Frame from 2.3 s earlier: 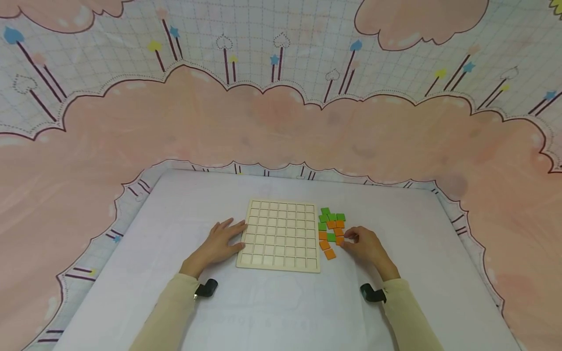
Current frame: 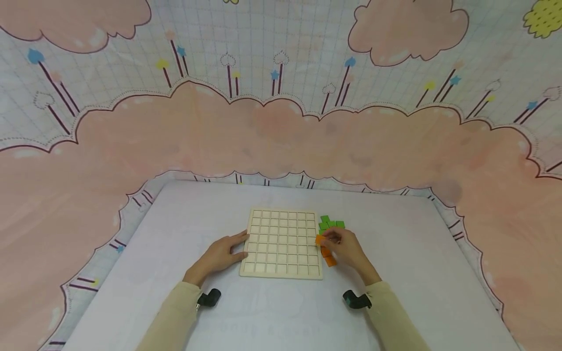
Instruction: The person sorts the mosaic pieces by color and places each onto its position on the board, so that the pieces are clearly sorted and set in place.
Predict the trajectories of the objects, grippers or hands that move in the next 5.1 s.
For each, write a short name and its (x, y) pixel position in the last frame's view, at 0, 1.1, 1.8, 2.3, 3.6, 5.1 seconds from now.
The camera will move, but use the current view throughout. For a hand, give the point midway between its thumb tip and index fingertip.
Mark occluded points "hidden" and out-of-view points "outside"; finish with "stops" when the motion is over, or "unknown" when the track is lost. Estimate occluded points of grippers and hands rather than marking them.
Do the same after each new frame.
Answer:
orange square tile: (321, 240) (287, 229) (269, 226) (259, 225) (255, 229) (255, 229)
right hand: (316, 239) (282, 228) (264, 224) (255, 223) (253, 222) (295, 230)

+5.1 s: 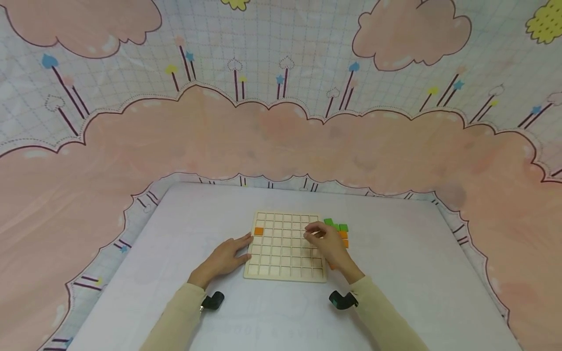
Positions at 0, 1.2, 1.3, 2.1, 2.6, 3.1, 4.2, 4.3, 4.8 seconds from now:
orange square tile: (345, 243) (345, 243) (345, 243) (344, 242) (346, 243) (342, 238) (318, 235) (315, 234) (302, 234)
right hand: (299, 232) (339, 236) (341, 238) (341, 243) (344, 244) (340, 239) (315, 234) (312, 233) (299, 233)

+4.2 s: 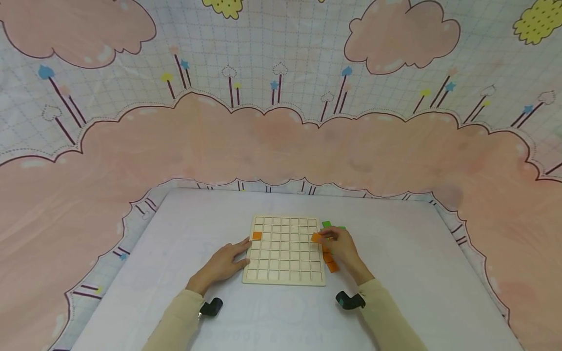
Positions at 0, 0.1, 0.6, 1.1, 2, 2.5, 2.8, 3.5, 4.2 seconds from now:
orange square tile: (316, 238) (313, 237) (300, 238) (287, 237) (270, 233) (267, 234) stops
right hand: (313, 237) (311, 237) (297, 236) (284, 236) (266, 231) stops

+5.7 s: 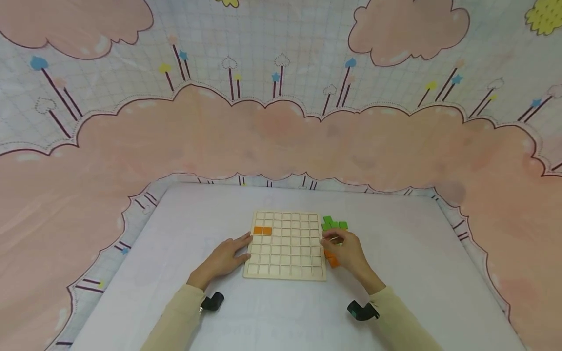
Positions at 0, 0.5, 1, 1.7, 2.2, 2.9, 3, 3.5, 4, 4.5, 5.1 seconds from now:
orange square tile: (334, 262) (334, 262) (334, 262) (333, 263) (335, 263) (334, 253) (332, 252) (320, 246) (307, 239) (297, 234) (286, 230)
right hand: (316, 239) (327, 250) (330, 259) (330, 262) (331, 263) (330, 252) (328, 251) (317, 245) (304, 239) (292, 233) (281, 229)

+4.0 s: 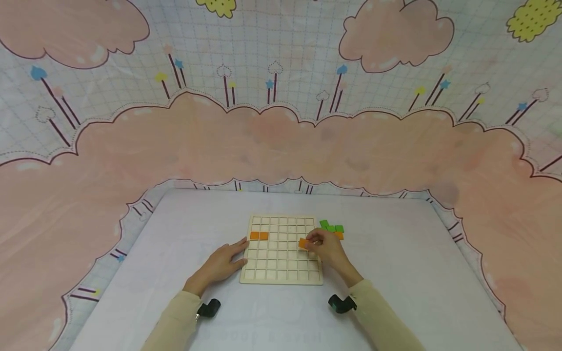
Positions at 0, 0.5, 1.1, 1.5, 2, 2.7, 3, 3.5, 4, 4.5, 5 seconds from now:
orange square tile: (303, 243) (293, 238) (282, 234) (276, 234) stops
right hand: (300, 243) (289, 237) (278, 233) (273, 233) (271, 233) (270, 234) (271, 233) (277, 232) (285, 232) (296, 234) (309, 241)

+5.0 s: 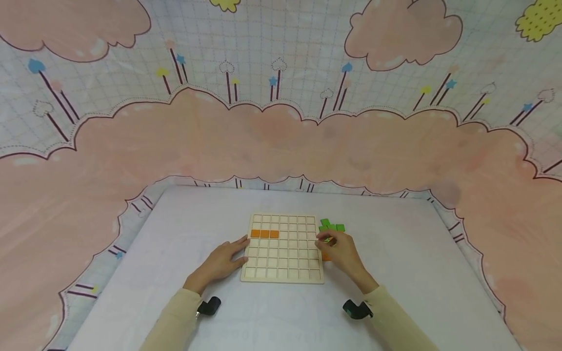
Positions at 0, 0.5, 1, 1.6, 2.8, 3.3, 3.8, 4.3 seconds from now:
orange square tile: (325, 257) (325, 257) (325, 257) (326, 255) (324, 248) (313, 242) (300, 238) (290, 236)
right hand: (311, 240) (321, 248) (322, 253) (322, 255) (321, 248) (310, 242) (297, 237) (287, 234)

